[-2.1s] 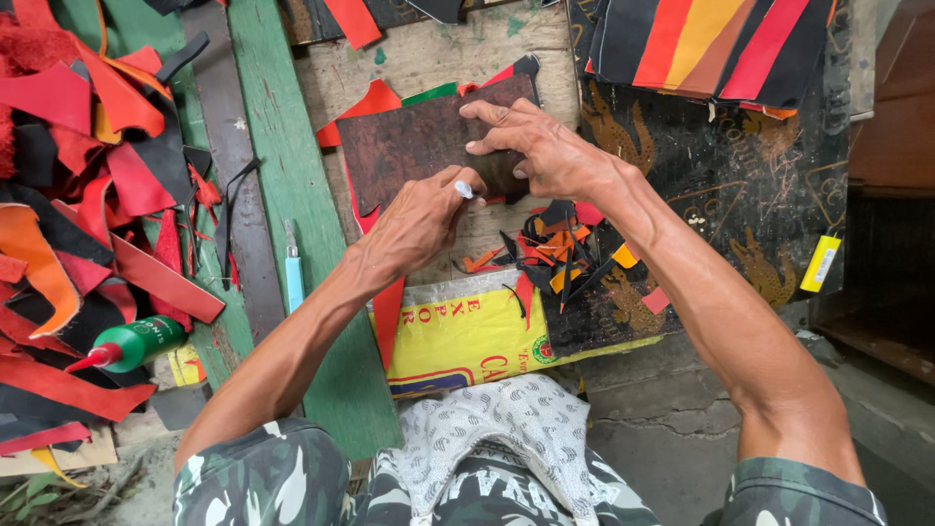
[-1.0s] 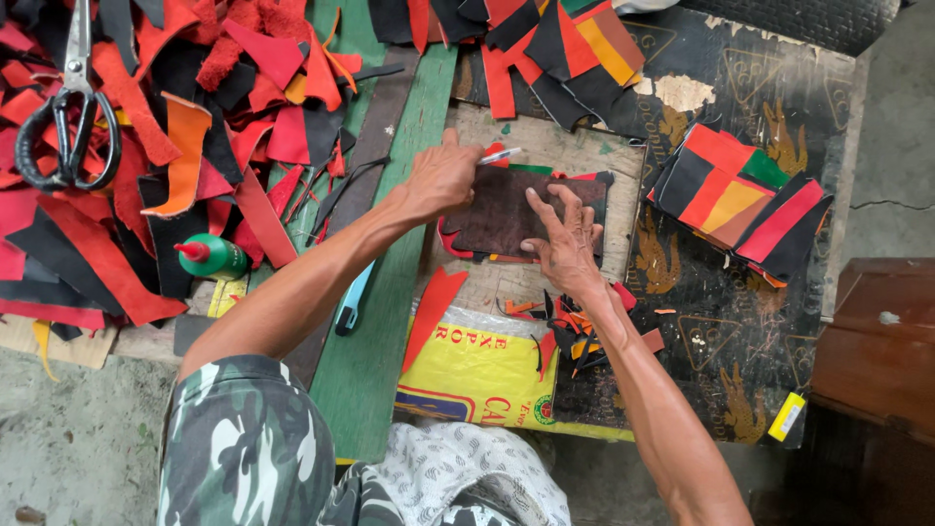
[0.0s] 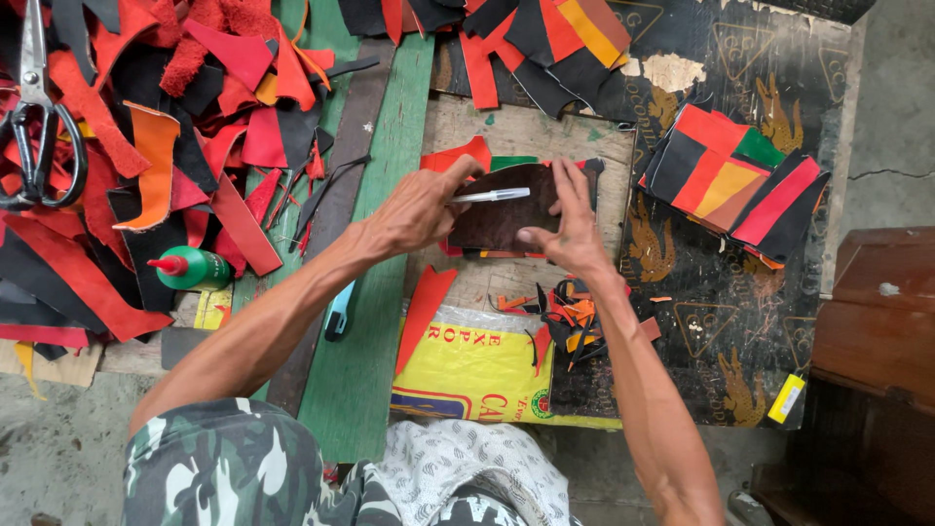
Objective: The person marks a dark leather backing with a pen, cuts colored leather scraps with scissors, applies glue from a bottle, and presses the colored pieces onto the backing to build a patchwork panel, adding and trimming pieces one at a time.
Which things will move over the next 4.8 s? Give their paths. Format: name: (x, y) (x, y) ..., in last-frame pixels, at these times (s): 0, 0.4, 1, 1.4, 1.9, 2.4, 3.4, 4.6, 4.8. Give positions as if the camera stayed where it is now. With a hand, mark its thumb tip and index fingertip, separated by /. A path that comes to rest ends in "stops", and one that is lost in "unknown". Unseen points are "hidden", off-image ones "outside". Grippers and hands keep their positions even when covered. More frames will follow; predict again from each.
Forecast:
white ballpoint pen: (489, 196) (454, 140) (399, 102) (425, 19) (477, 108) (452, 113) stops
dark brown leather backing: (514, 209) (524, 186) (495, 181) (497, 45) (476, 68) stops
multicolored leather patchwork panel: (475, 158) (475, 158) (475, 158) (475, 158) (475, 158) (468, 191) (450, 223) (435, 284) (436, 282)
narrow orange leather strip: hidden (565, 129) (619, 136) (578, 139) (603, 132) (524, 198) (519, 214) (512, 210) (512, 210)
left hand: (464, 204)/(473, 171) (457, 167)/(454, 135) (439, 135)/(443, 109) (456, 21)/outside (475, 102)/(475, 75) (440, 213)/(436, 180) (420, 249)/(423, 214) (430, 324)/(429, 292) (416, 327)/(416, 294)
right hand: (519, 239)/(556, 157) (608, 192)/(641, 157) (608, 151)/(620, 140) (593, 126)/(611, 118) (559, 135)/(552, 124) (526, 237)/(521, 226) (515, 273)/(505, 255) (472, 293)/(478, 280) (479, 294)/(476, 282)

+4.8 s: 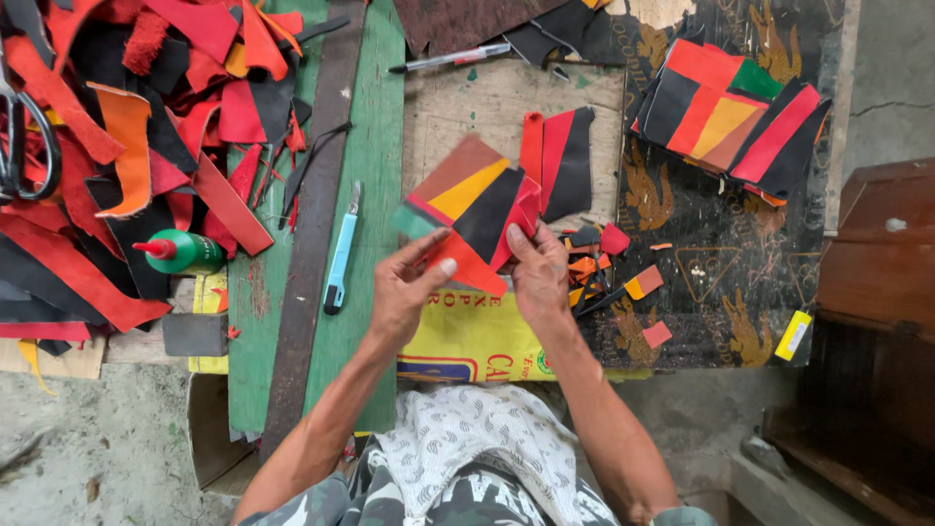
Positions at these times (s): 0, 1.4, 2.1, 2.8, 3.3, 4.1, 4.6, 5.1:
multicolored leather patchwork panel: (470, 213) (437, 335) (391, 366) (348, 329) (394, 297) (396, 256) (403, 276) (409, 272)
large black-handled scissors: (15, 114) (15, 114) (15, 114) (15, 114) (9, 118) (134, 235) (572, 304) (558, 295)
left hand: (451, 269)/(447, 235) (400, 362)/(417, 319) (376, 354)/(409, 312) (345, 306)/(363, 265) outside (114, 307)/(74, 279) (384, 268)/(367, 231) (380, 256)/(381, 212)
right hand: (515, 230)/(509, 218) (512, 283)/(531, 263) (445, 334)/(452, 299) (388, 308)/(398, 284) (440, 264)/(445, 265) (439, 306)/(429, 301) (492, 357)/(493, 349) (493, 354)/(496, 338)

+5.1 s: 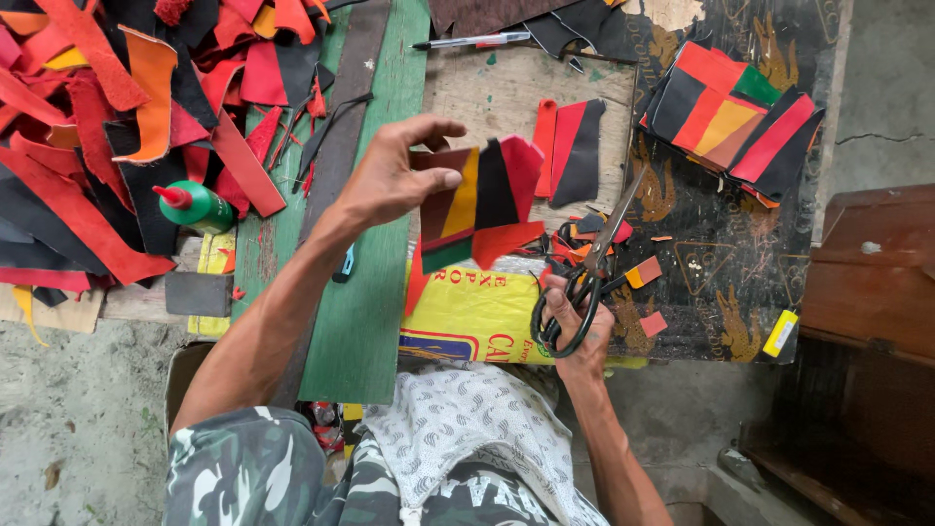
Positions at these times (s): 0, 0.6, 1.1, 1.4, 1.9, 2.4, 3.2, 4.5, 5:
multicolored leather patchwork panel: (478, 202) (499, 196) (490, 153) (515, 159) (539, 182) (546, 192) (573, 249) (517, 264) (512, 259)
large black-handled scissors: (592, 266) (603, 238) (565, 321) (554, 324) (555, 315) (562, 321) (703, 239) (574, 338) (563, 335)
left hand: (452, 180)/(457, 134) (467, 254)/(488, 214) (504, 201)/(496, 195) (537, 219)/(516, 235) (552, 238)/(540, 255) (557, 245)/(542, 264) (494, 246)/(523, 230) (555, 222)/(579, 192) (544, 214)/(572, 188)
right hand: (554, 295)/(552, 284) (551, 247)/(555, 253) (532, 339)/(535, 344) (522, 348)/(523, 350) (529, 331)/(527, 336) (542, 336)/(536, 345) (657, 247)/(654, 253) (532, 337)/(531, 330) (532, 339)/(534, 332)

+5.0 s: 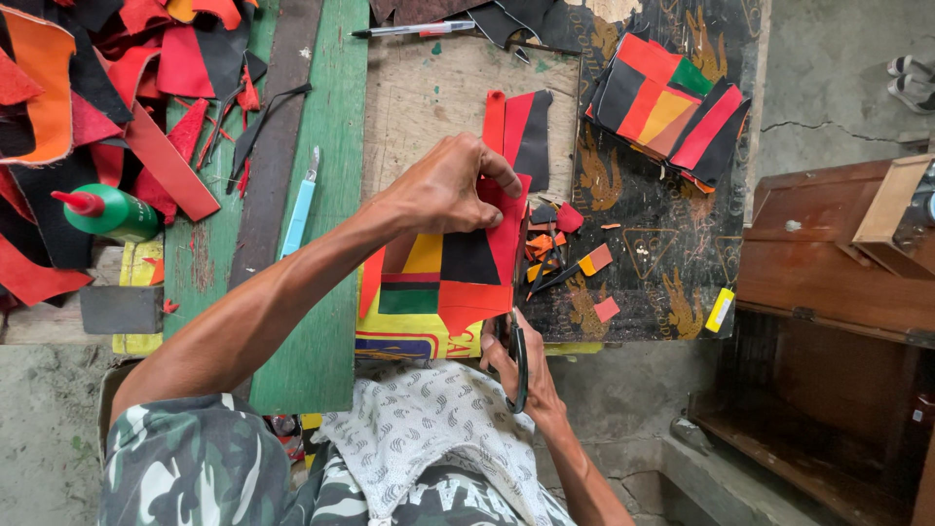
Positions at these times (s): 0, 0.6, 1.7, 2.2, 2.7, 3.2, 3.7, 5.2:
multicolored leather patchwork panel: (460, 260) (461, 260) (468, 261) (464, 283) (484, 292) (474, 293) (566, 213) (482, 143)
large black-handled scissors: (514, 329) (514, 326) (514, 333) (514, 334) (521, 341) (588, 298) (667, 251) (523, 288)
left hand: (488, 215)/(513, 190) (491, 215)/(514, 188) (501, 227)/(512, 204) (495, 247)/(509, 224) (516, 264)/(523, 247) (500, 263)/(506, 254) (533, 385)/(552, 351) (526, 212)/(508, 163)
right hand: (484, 336)/(487, 328) (496, 328)/(490, 328) (496, 323)/(495, 340) (491, 331)/(488, 327) (503, 339)/(496, 354) (555, 310)/(545, 314) (613, 258)/(617, 266) (479, 307)/(499, 292)

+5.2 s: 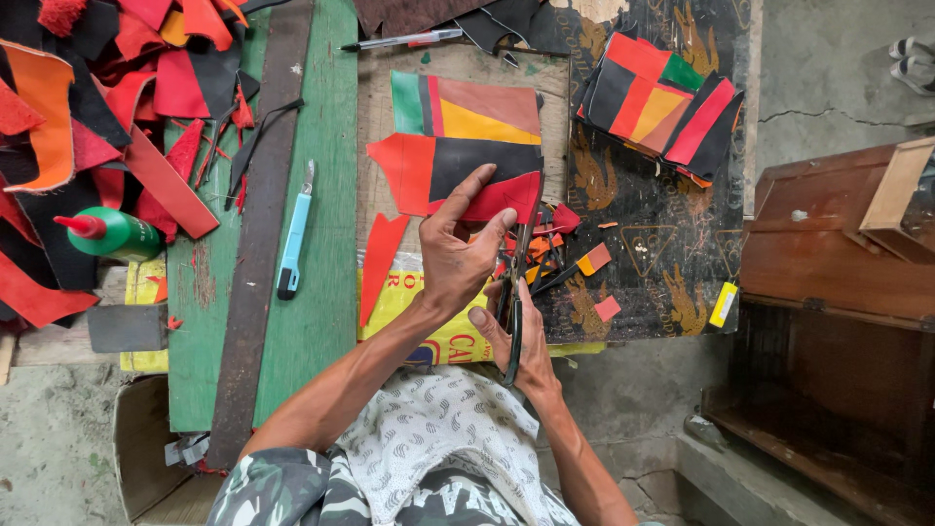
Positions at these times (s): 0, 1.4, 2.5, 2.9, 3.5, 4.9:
multicolored leather patchwork panel: (465, 149) (468, 155) (474, 188) (469, 200) (473, 223) (457, 224)
large black-handled scissors: (514, 289) (514, 290) (528, 302) (518, 301) (519, 305) (546, 274)
left hand: (512, 215)/(491, 167) (500, 219)/(490, 192) (427, 186)/(445, 159) (440, 207)/(445, 201) (446, 227)/(455, 208) (428, 230)/(449, 192)
right hand: (471, 310)/(492, 294) (493, 302)/(492, 315) (509, 310)/(506, 327) (500, 309)/(497, 322) (504, 302)/(500, 310) (522, 293)/(520, 320)

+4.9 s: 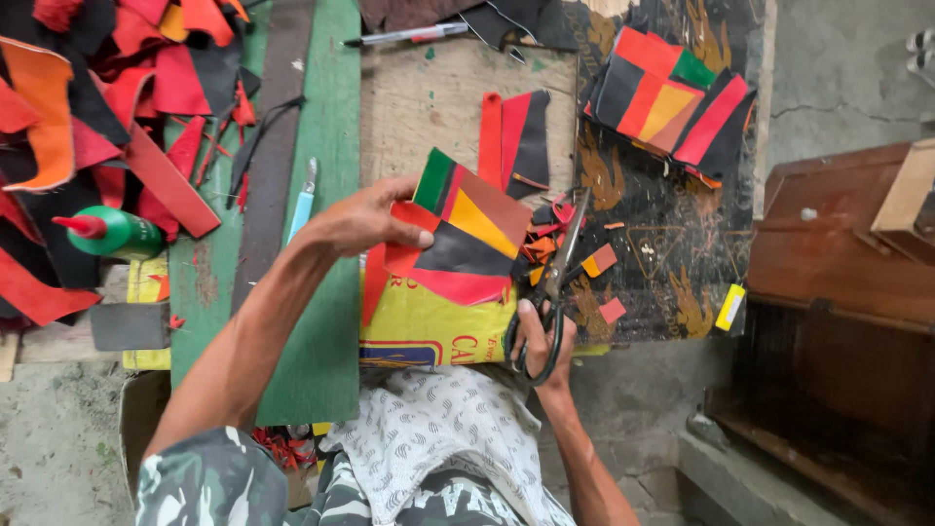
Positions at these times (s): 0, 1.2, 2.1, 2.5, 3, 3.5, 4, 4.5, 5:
multicolored leather patchwork panel: (460, 231) (402, 132) stops
red and black leather piece: (524, 140) (550, 107) (571, 211) (486, 136) (495, 144) (501, 152) (501, 158) (509, 157) (536, 224)
large black-handled scissors: (551, 285) (564, 249) (605, 254) (561, 271) (527, 278) (526, 277) (526, 281) (561, 269) (546, 282)
left hand: (431, 242)/(452, 203) (527, 134)/(524, 96) (536, 217)/(525, 214) (508, 188)/(497, 156) (529, 196)/(511, 158) (531, 207)/(518, 169) (529, 211)/(516, 174) (506, 207)/(513, 169) (530, 250)/(541, 209)
right hand: (525, 304)/(524, 331) (544, 265)/(544, 290) (564, 271)/(564, 277) (525, 289)/(524, 291) (490, 298)/(502, 288) (497, 287)/(503, 284) (509, 290)/(505, 308) (530, 287)/(530, 289) (517, 292)/(519, 284)

